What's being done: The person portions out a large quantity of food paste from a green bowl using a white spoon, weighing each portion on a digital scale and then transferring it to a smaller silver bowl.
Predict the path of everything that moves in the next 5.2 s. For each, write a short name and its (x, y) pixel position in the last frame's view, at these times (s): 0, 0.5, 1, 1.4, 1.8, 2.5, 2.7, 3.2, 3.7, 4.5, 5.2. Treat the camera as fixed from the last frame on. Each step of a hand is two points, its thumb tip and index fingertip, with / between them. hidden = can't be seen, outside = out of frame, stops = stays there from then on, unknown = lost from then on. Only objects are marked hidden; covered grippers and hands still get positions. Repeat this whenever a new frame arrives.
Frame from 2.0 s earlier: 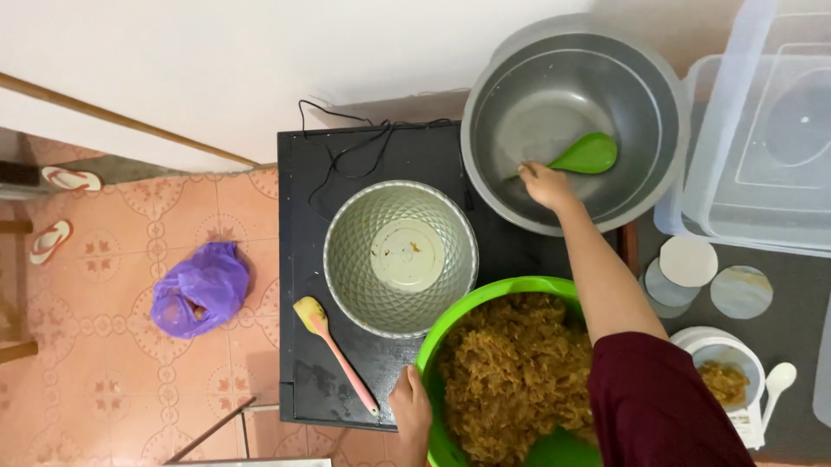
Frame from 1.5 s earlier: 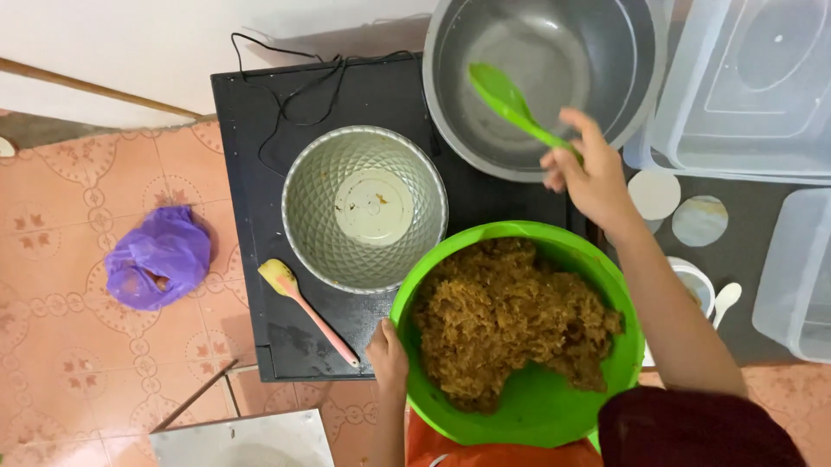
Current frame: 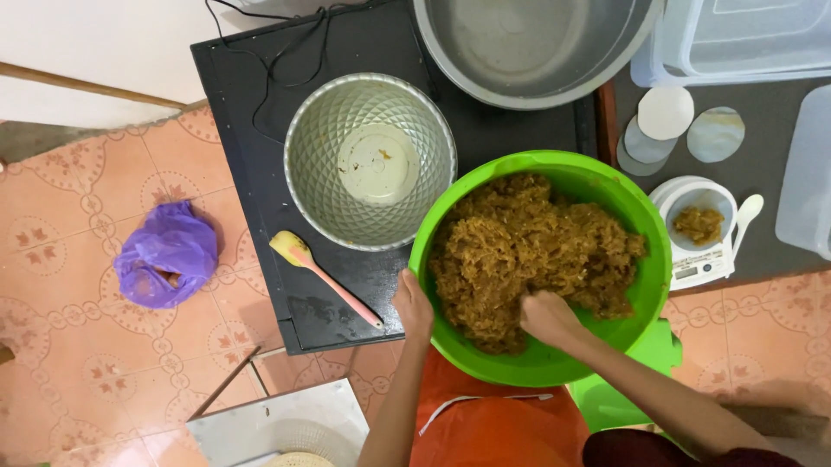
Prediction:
green plastic serving spoon: hidden hidden hidden hidden hidden hidden hidden hidden hidden (575, 348) (529, 395)
silver diamond-patterned bowl: (370, 161) (370, 161) (370, 161) (371, 163) (327, 175) (295, 267) (283, 277) (284, 284) (290, 283) (386, 300) (491, 348)
left hand: (402, 273)/(421, 282) (396, 272)/(414, 282) (393, 270)/(405, 278) (360, 234)/(343, 245) (339, 258)/(311, 258) (300, 338)/(284, 340) (298, 356)/(273, 345) (296, 365)/(264, 351) (299, 370)/(266, 359) (342, 379)/(326, 361) (408, 389)/(397, 358)
right hand: (526, 315)/(531, 314) (513, 313)/(529, 333) (513, 309)/(522, 324) (522, 312)/(530, 323) (521, 311)/(522, 326) (516, 313)/(522, 299) (525, 306)/(530, 317) (520, 306)/(533, 321) (515, 312)/(529, 326) (575, 347)/(563, 339) (588, 421)/(583, 410)

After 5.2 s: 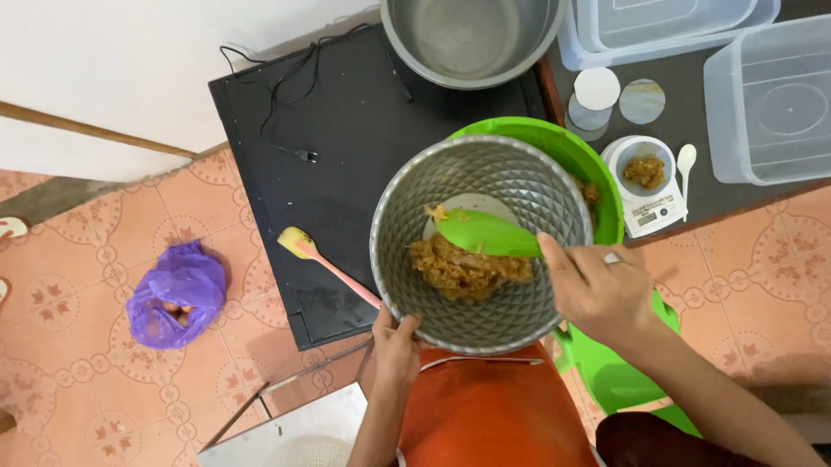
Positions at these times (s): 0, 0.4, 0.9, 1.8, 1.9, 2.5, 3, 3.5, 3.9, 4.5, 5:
green plastic serving spoon: (509, 240) (553, 239) (504, 218) hidden hidden hidden (381, 150) (382, 132) (363, 148) (367, 132) (495, 233)
large green plastic bowl: (532, 208) (532, 208) (532, 208) (514, 206) stops
silver diamond-patterned bowl: (480, 244) (328, 194) (342, 164) (346, 151) stops
left hand: (415, 313)/(402, 290) (325, 274)/(293, 262) (351, 224)/(334, 227) (382, 239)/(394, 233) (381, 245)/(392, 239) (338, 302)/(353, 296) (320, 320)/(337, 313) (318, 315)/(334, 309) (318, 312)/(334, 308) (316, 315)/(332, 310) (383, 268)/(384, 260)
right hand: (558, 249)/(552, 239) (578, 261)/(580, 247) (517, 234)/(521, 228) (493, 252)/(504, 263) (501, 254)/(513, 267) (552, 241)/(568, 250) (405, 169)/(404, 174) (419, 147)/(391, 127) (386, 160)/(375, 140) (390, 148)/(380, 130) (514, 247)/(511, 239)

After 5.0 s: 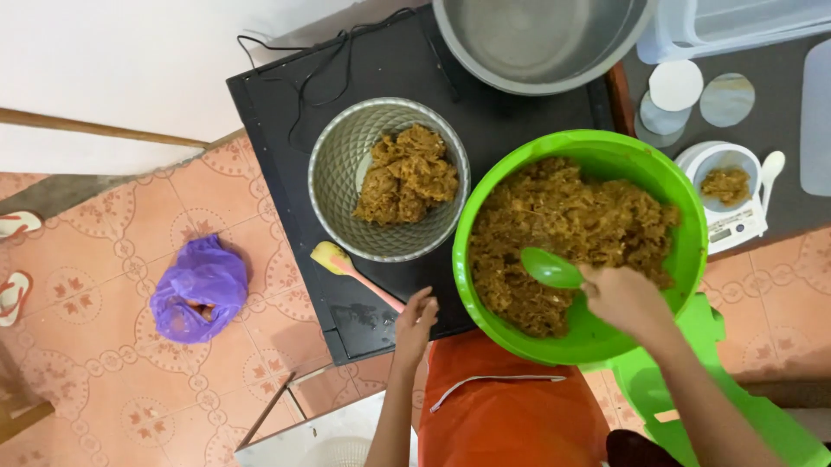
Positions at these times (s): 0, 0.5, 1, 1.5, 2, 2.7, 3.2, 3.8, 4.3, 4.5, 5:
green plastic serving spoon: (561, 272) (507, 274) (517, 288) (517, 290) (553, 242) (523, 206) (591, 307) hidden hidden hidden hidden
left hand: (432, 302)/(430, 289) (460, 294)/(450, 275) (461, 291)/(448, 272) (461, 291)/(449, 275) (432, 336)/(424, 327) (403, 338)/(406, 334) (462, 290)/(466, 281) (450, 230)/(448, 225) (328, 226)/(318, 209) (330, 227)/(327, 219) (365, 233)/(353, 216)
right hand: (586, 292)/(578, 278) (522, 295)/(519, 284) (534, 303)/(530, 291) (529, 305)/(527, 316) (557, 245)/(575, 272) (555, 231)/(545, 207) (610, 329)/(607, 326) (540, 305)/(546, 317) (540, 312)/(540, 297) (536, 313)/(538, 298) (533, 308)/(534, 298)

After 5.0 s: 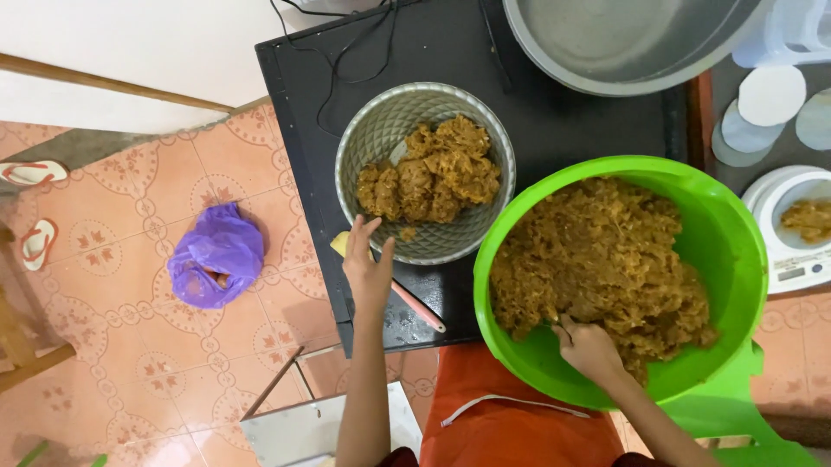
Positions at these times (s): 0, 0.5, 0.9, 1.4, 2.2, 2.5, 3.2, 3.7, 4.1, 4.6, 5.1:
green plastic serving spoon: hidden hidden hidden hidden (519, 209) (429, 133) (594, 258) (546, 248) (525, 292) (586, 317) (444, 206)
left hand: (389, 241)/(379, 221) (469, 262)/(470, 284) (467, 255)/(467, 272) (449, 277)/(451, 262) (405, 353)/(411, 359) (402, 354)/(411, 360) (410, 322)/(419, 313) (474, 292)/(465, 271) (478, 295)/(466, 271) (439, 310)/(433, 295) (413, 346)/(415, 335)
right hand: (560, 333)/(561, 321) (551, 327)/(551, 316) (547, 321)/(538, 320) (567, 332)/(588, 360) (523, 219)/(537, 222) (478, 168)/(456, 136) (616, 286)/(623, 268) (556, 284)/(562, 269) (545, 328)/(544, 318) (594, 324)/(585, 334) (488, 249)/(473, 215)

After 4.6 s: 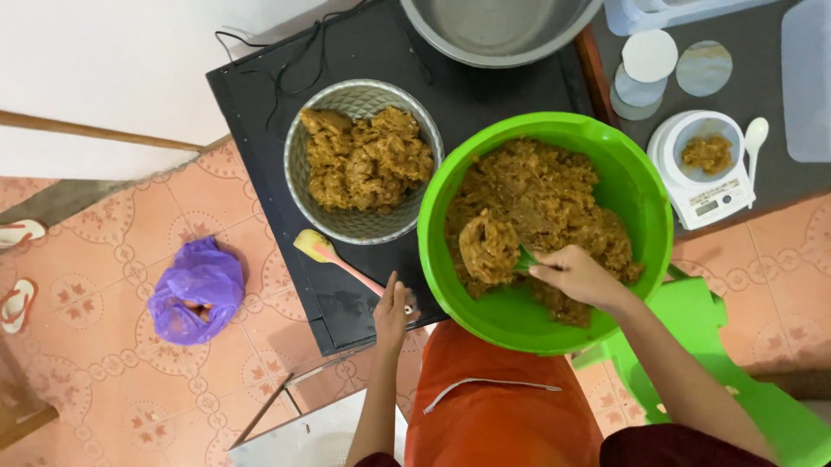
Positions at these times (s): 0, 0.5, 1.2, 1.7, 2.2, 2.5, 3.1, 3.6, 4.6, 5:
green plastic serving spoon: (525, 261) (379, 174) (572, 215) (591, 224) (595, 225) (576, 208) (553, 207) (561, 220) (540, 232) (526, 250)
left hand: (399, 283)/(395, 274) (380, 324)/(384, 317) (432, 285)/(421, 267) (428, 284)/(411, 265) (432, 283)/(413, 265) (433, 283)/(415, 266) stops
right hand: (531, 265)/(527, 277) (425, 209)/(405, 177) (552, 267)/(579, 238) (591, 257)/(600, 248) (619, 279)/(620, 259) (612, 239)/(605, 225) (579, 218)/(590, 220) (595, 231)/(596, 225) (569, 236)/(562, 223) (547, 264)/(564, 274)

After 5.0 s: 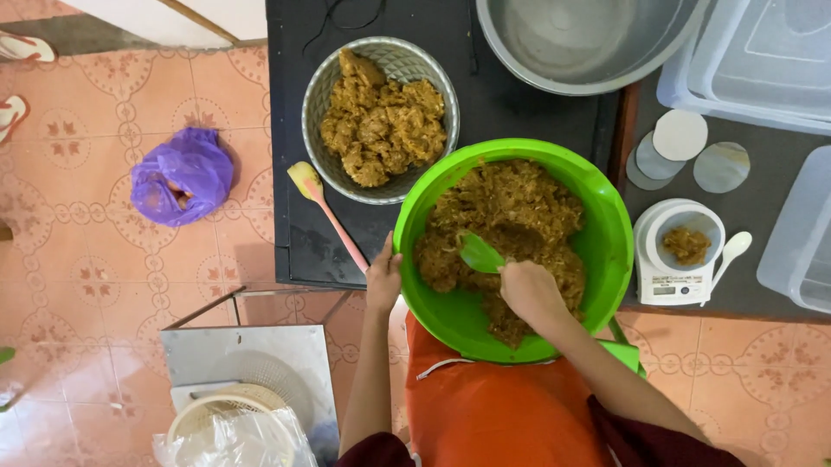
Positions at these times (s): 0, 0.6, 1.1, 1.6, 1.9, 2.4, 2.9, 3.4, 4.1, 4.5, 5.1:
green plastic serving spoon: (488, 258) (444, 271) (478, 230) (404, 94) (506, 159) (522, 235) stops
large green plastic bowl: (513, 250) (515, 249) (514, 250) (519, 251) (510, 256) (505, 252) (500, 266) (413, 311) (161, 354) (138, 292) outside
left hand: (398, 255)/(392, 233) (400, 253)/(392, 232) (400, 255)/(393, 232) (403, 256)/(394, 235) (400, 258)/(392, 235) (390, 251)/(386, 234) (392, 284)/(391, 284) (324, 362)/(339, 363) (137, 453)/(167, 446) (128, 381)/(160, 386) outside
right hand: (501, 278)/(512, 293) (461, 296)/(463, 304) (489, 235)/(522, 254) (437, 117)/(423, 87) (521, 183)/(527, 173) (610, 245)/(624, 237) (596, 230)/(601, 236) (479, 262)/(495, 267) (157, 256)/(182, 249) (113, 213)/(138, 205) outside

